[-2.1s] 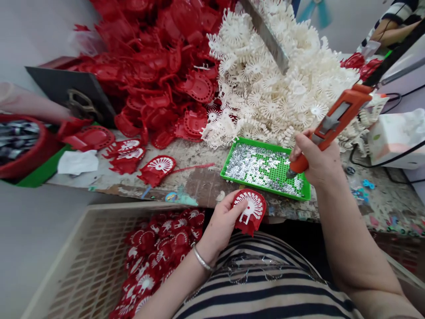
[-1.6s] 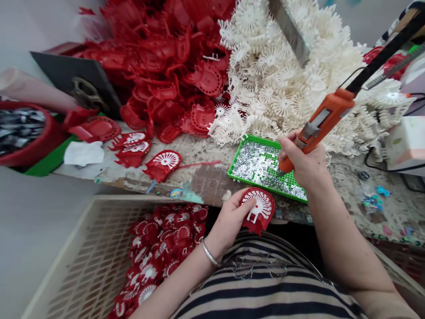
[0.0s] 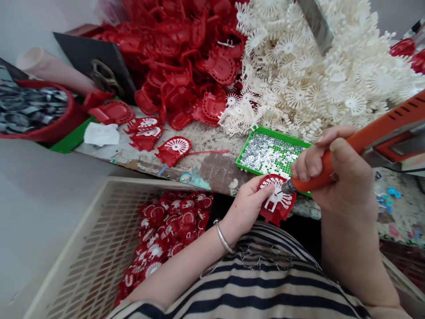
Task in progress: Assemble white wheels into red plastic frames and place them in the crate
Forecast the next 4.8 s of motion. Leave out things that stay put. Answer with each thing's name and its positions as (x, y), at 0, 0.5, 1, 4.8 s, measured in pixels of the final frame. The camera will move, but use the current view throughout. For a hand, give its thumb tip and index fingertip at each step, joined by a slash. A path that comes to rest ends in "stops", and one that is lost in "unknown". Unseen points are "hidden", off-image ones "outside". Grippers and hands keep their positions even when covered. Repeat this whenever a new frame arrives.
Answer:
orange electric screwdriver: (362, 149) (356, 158) (347, 168) outside
red plastic frame with white fan: (174, 150) (174, 150) (174, 150) (188, 151)
left hand: (281, 185)/(280, 182) (280, 186)/(279, 185) (277, 190)/(277, 189) (194, 148)/(183, 144)
right hand: (324, 137)/(329, 145) (314, 149)/(321, 154) (313, 155)/(317, 158) (345, 179)/(351, 168)

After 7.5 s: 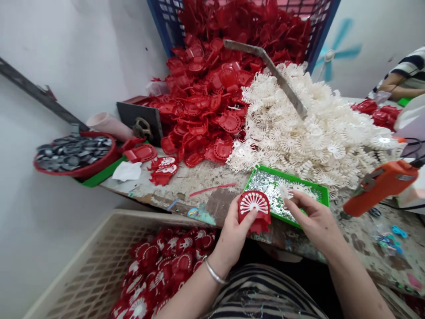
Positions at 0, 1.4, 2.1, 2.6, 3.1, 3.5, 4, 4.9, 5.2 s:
red plastic frame with white fan: (254, 210) (257, 222) (258, 224) (257, 223) (260, 226) (257, 227) (257, 228) (259, 233) (260, 234)
white plastic wheel with prongs: (286, 192) (257, 218) (258, 219) (257, 219) (260, 221) (257, 223) (257, 223) (260, 229) (261, 229)
white plastic fan wheel: (300, 191) (310, 197) stops
white plastic spoked wheel: hidden (291, 196) (291, 196) (291, 196) (291, 196) (291, 196) (291, 196) (281, 186) (277, 179)
left hand: (256, 207)/(249, 194) (255, 212)/(256, 205) (257, 216)/(256, 206) (257, 215)/(255, 206) (253, 213)/(256, 208) (260, 218)/(256, 210) (257, 218)/(256, 212) (260, 223)/(259, 216) (261, 224)/(260, 217)
right hand: (284, 201)/(281, 194) (260, 228)/(260, 209) (259, 233)/(261, 212) (259, 237)/(267, 209) (259, 234)/(264, 211) (258, 236)/(262, 212) unknown

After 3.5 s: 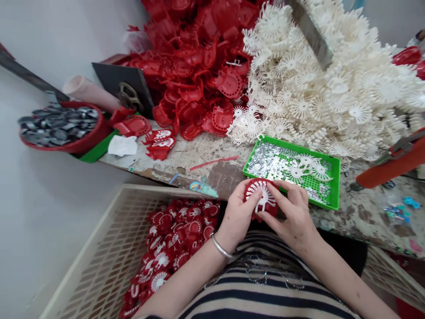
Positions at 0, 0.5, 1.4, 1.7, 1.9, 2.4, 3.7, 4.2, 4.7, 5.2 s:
orange electric screwdriver: (393, 165) (393, 165) (393, 165) (393, 165) (393, 165) (393, 165) (393, 165) (403, 156) (403, 147) outside
white plastic spoked wheel: (298, 168) (298, 168) (288, 158) (284, 150) stops

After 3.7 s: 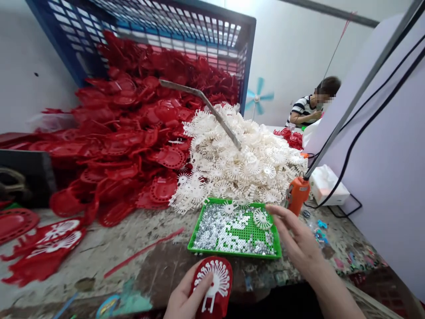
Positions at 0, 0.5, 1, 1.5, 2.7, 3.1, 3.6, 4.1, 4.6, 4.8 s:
orange electric screwdriver: (297, 195) (294, 200) (294, 193) (297, 184) (257, 174) (258, 174) (258, 174) (261, 192) (250, 225) (249, 231)
red plastic frame with white fan: (212, 285) (213, 285) (213, 285) (213, 285) (214, 286) (214, 286) (214, 286) (216, 283) (228, 281) (230, 284)
white plastic wheel with prongs: (213, 279) (213, 278) (214, 278) (214, 277) (215, 280) (215, 280) (215, 280) (216, 278) (227, 274) (229, 277)
right hand: (274, 220)/(266, 209) (284, 202)/(291, 192) (274, 199)/(285, 198) (272, 191)/(282, 193) (236, 185)/(244, 185) (236, 184)/(244, 186) (237, 184)/(245, 185) (238, 192)/(247, 195) (226, 229)/(233, 227) (224, 236)/(234, 234)

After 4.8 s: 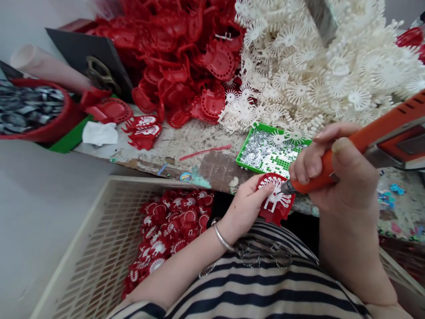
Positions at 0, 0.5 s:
orange electric screwdriver: (362, 147) (352, 157)
right hand: (326, 138)/(327, 146) (316, 146)/(318, 147)

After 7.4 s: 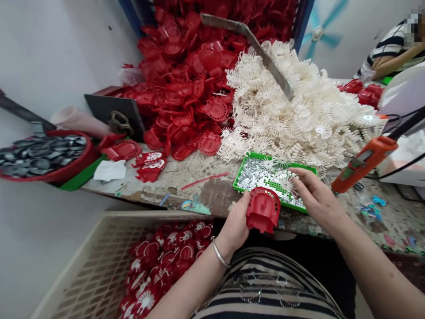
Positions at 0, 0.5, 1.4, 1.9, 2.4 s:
white plastic fan wheel: (288, 181) (267, 199) (261, 200) (261, 203) (261, 210)
left hand: (251, 188)/(262, 196) (249, 186)/(269, 195) (259, 199)/(260, 191) (263, 203)/(260, 194) (262, 210)/(261, 198)
right hand: (293, 179)/(287, 171) (272, 199)/(264, 188) (265, 206)/(269, 183) (266, 205)/(263, 192) (263, 210)/(260, 199)

